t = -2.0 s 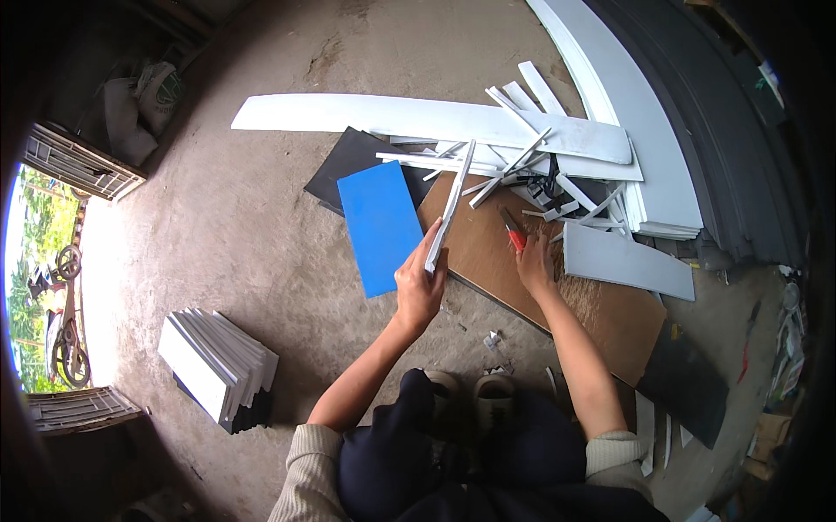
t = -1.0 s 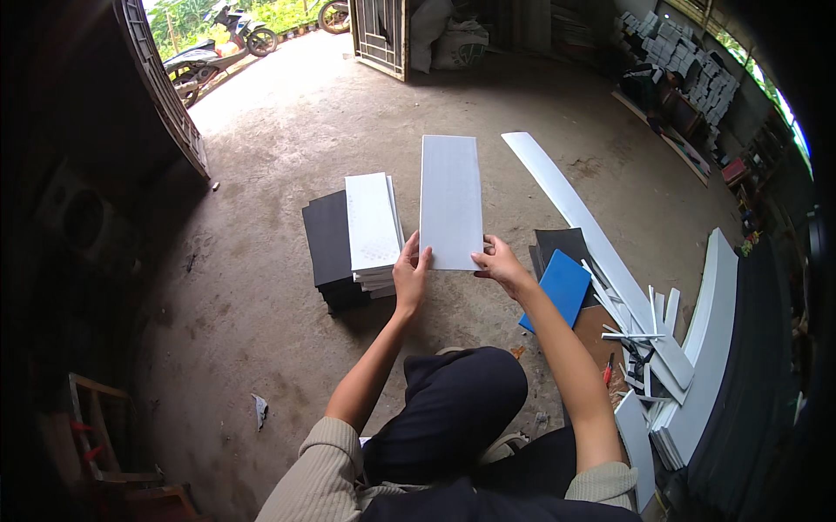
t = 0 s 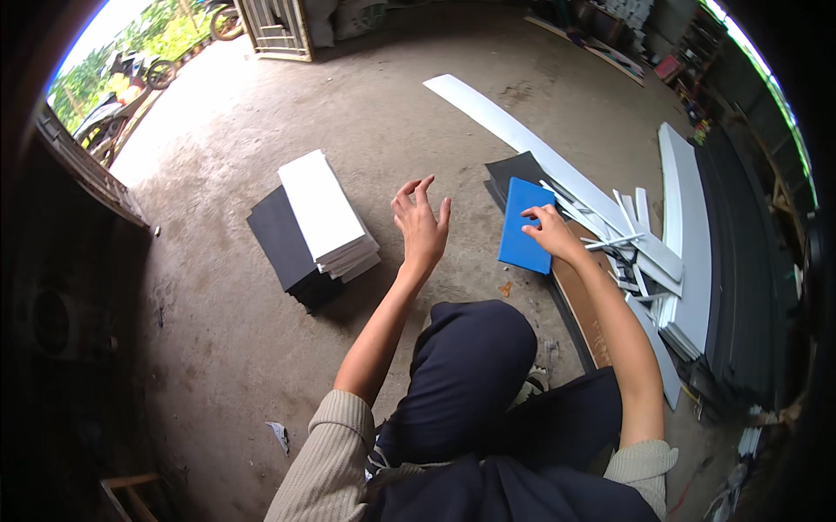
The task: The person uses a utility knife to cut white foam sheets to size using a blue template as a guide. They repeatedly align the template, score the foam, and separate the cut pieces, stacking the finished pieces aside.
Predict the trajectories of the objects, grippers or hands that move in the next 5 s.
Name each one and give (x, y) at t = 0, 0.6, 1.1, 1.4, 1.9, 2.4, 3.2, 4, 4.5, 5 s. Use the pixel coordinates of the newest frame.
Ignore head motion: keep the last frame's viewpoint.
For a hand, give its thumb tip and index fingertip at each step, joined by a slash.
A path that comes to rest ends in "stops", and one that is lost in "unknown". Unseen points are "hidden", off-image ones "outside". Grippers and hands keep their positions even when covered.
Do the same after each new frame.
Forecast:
red utility knife: (602, 290) (602, 290) (599, 290) (633, 310) (657, 363) (634, 294) (595, 281) (630, 325) stops
blue rectangular template: (525, 227) (525, 227) (525, 227) (525, 227) (525, 227) (525, 227) (517, 201) (573, 281) stops
white foam sheet: (657, 352) (657, 352) (657, 352) (657, 352) (648, 343) (612, 294) (626, 306) stops
left hand: (449, 203)/(431, 180) (558, 271)/(559, 259) (552, 264)/(556, 260) (590, 276)/(591, 272) (620, 313)/(616, 300) (548, 256)/(545, 240) (483, 209)/(479, 212) (544, 234)/(540, 228) (534, 251)/(533, 242) (533, 255)/(536, 240)
right hand: (523, 229)/(525, 215) (609, 318)/(613, 315) (588, 307)/(598, 302) (616, 320)/(627, 320) (652, 366)/(649, 364) (627, 299)/(623, 300) (589, 287)/(592, 288) (625, 331)/(636, 330) (597, 311)/(610, 306) (598, 309)/(610, 302)

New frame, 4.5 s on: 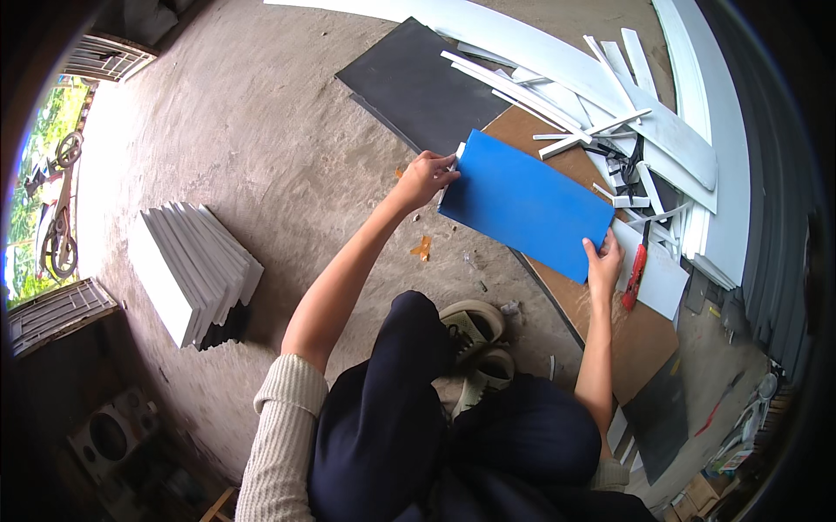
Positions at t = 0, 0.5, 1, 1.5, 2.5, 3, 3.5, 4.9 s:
red utility knife: (637, 270) (637, 270) (637, 270) (637, 270) (637, 270) (633, 257) (605, 252) (581, 324)
blue rectangular template: (528, 204) (527, 198) (526, 198) (527, 198) (528, 197) (545, 204) (539, 202) (529, 201)
left hand: (456, 175)/(455, 157) (456, 182)/(458, 154) (454, 185)/(456, 150) (459, 185)/(465, 144) (453, 226)/(442, 197) (565, 260)/(592, 210) (553, 267)/(584, 209) (559, 262)/(587, 209)
right hand: (585, 239)/(606, 226) (588, 233)/(608, 218) (589, 234)/(609, 217) (591, 234)/(610, 216) (588, 232)/(607, 216) (619, 266)/(644, 256) (595, 254)/(604, 253) (586, 291)/(590, 292)

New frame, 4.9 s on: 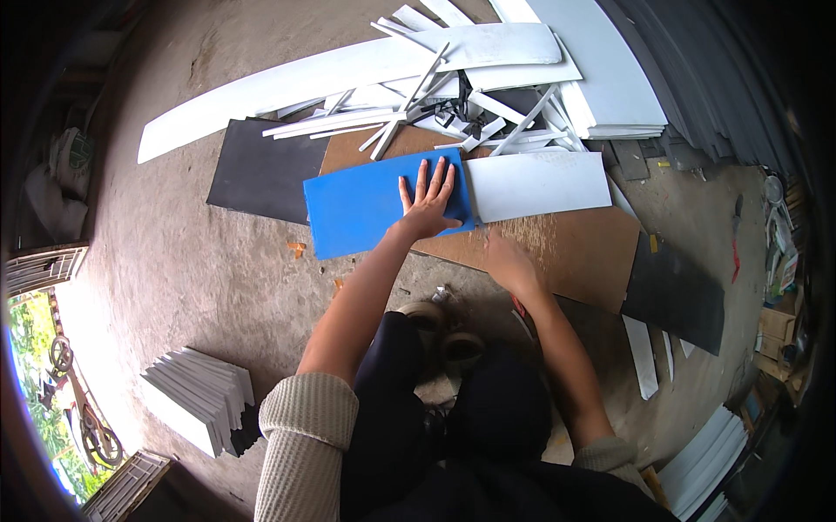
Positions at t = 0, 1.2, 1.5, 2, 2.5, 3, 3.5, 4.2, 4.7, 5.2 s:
red utility knife: (504, 271) (498, 280) (502, 200) (484, 184) (482, 180) (483, 179) (502, 175) (510, 195) stops
blue rectangular template: (388, 202) (389, 201) (387, 202) (381, 205) (381, 210) (321, 211) (357, 211) (429, 229) (441, 222) (431, 231)
white foam sheet: (490, 191) (490, 191) hidden hidden hidden (381, 185) (369, 194) (350, 209) (333, 188) (322, 183)
short white foam offcut: hidden hidden (544, 183) (545, 181) (548, 174) (537, 177) (530, 176) (516, 175) stops
left hand: (458, 229)/(452, 169) (455, 224)/(452, 169) (321, 220)/(291, 217) (307, 214)/(302, 223) (306, 222)/(312, 232) (254, 240)/(267, 245) (287, 235)/(279, 240) (301, 242)/(283, 236) (273, 230)/(254, 221) (257, 226)/(240, 217)
right hand: (489, 240)/(498, 238) (488, 262)/(494, 255) (495, 193)/(501, 194) (478, 180)/(485, 179) (477, 176)/(483, 176) (478, 175)/(486, 174) (499, 186)/(512, 165) (505, 209)/(500, 200) (521, 204)/(515, 193) (511, 199)/(503, 187)

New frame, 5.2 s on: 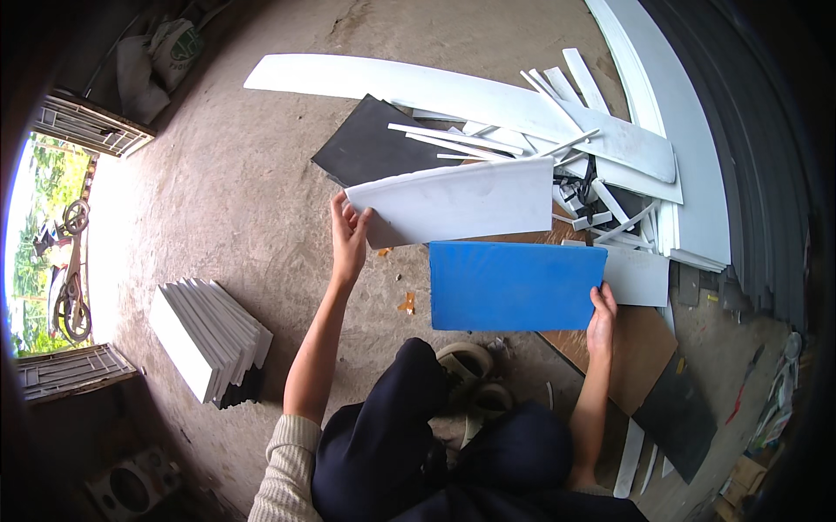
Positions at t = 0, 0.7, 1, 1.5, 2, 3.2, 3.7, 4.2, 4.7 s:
blue rectangular template: (517, 286) (480, 290) (480, 285) (483, 279) (471, 274) (446, 228) stops
white foam sheet: (453, 202) (487, 239) (487, 239) (487, 236) (483, 235) (494, 233) stops
left hand: (369, 209)/(354, 192) (407, 274)/(400, 262) (415, 280)/(403, 259) (420, 273)/(405, 251) (409, 258)/(407, 242) (432, 241)/(404, 228) stops
right hand: (596, 287)/(592, 273) (555, 293)/(550, 286) (554, 287)/(565, 275) (552, 282)/(565, 269) (545, 265)/(558, 252) (501, 240)/(501, 233) (494, 236)/(494, 231) stops

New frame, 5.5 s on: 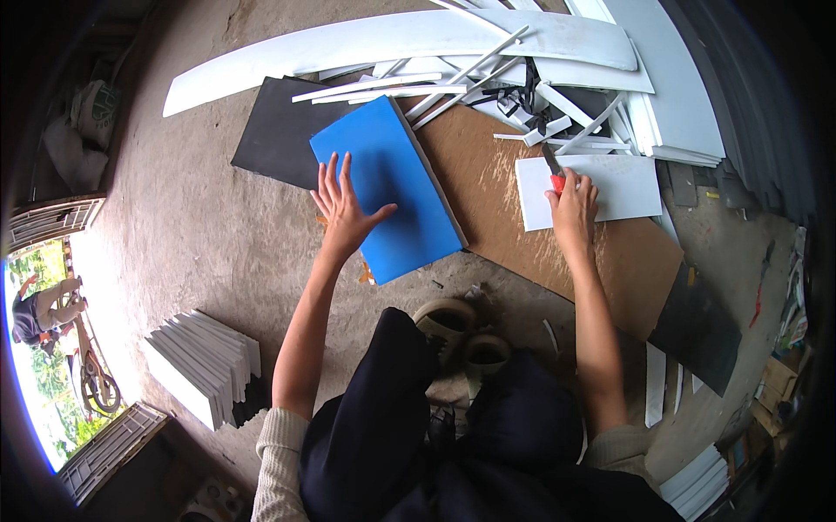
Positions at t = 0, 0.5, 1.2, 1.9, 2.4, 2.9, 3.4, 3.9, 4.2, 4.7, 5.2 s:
red utility knife: (559, 184) (550, 187) (418, 119) (447, 189) (485, 274) (404, 113) (451, 196) (491, 297) (445, 151) (422, 135) (469, 246)
left hand: (395, 209)/(346, 155) (413, 217)/(378, 143) (421, 216)/(385, 140) (423, 214)/(387, 139) stops
right hand: (551, 193)/(569, 172) (543, 190)/(555, 182) (408, 116)/(425, 117) (436, 175)/(446, 184) (483, 272)/(492, 271) (398, 112)/(411, 112) (438, 181)/(446, 194) (495, 295)/(502, 295) (447, 157)/(459, 159) (407, 119)/(414, 130) (475, 250)/(480, 254)

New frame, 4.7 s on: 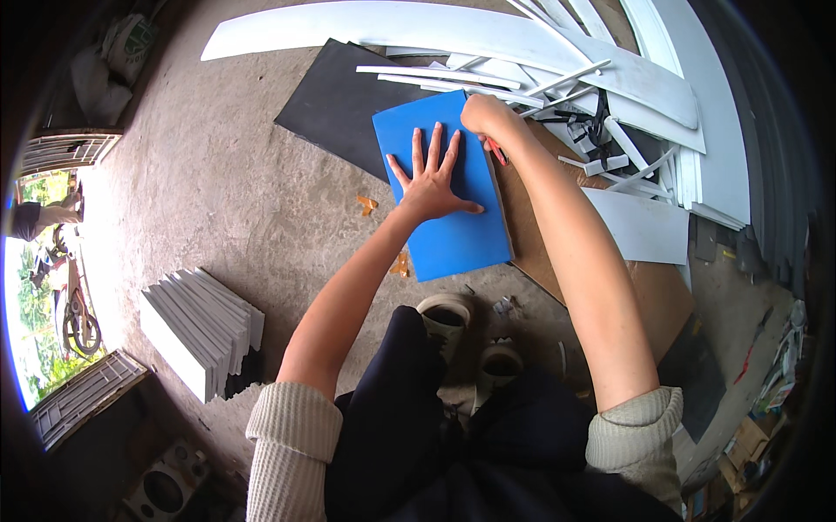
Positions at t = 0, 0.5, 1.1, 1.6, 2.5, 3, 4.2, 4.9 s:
red utility knife: (489, 138) (512, 257) (517, 284) (543, 237) (554, 174) (634, 193) (604, 158) (550, 155)
blue rectangular template: (441, 186) (441, 187) (445, 187) (444, 186) (397, 194) stops
white foam sheet: (498, 196) (498, 196) (498, 196) (498, 196) (498, 196) (530, 173) (541, 168) (543, 163)
right hand: (475, 118)/(478, 131) (518, 264)/(519, 268) (512, 288)/(523, 286) (531, 218)/(538, 229) (533, 172)/(548, 160) (621, 193)/(640, 187) (599, 176)/(612, 168) (552, 161)/(554, 157)

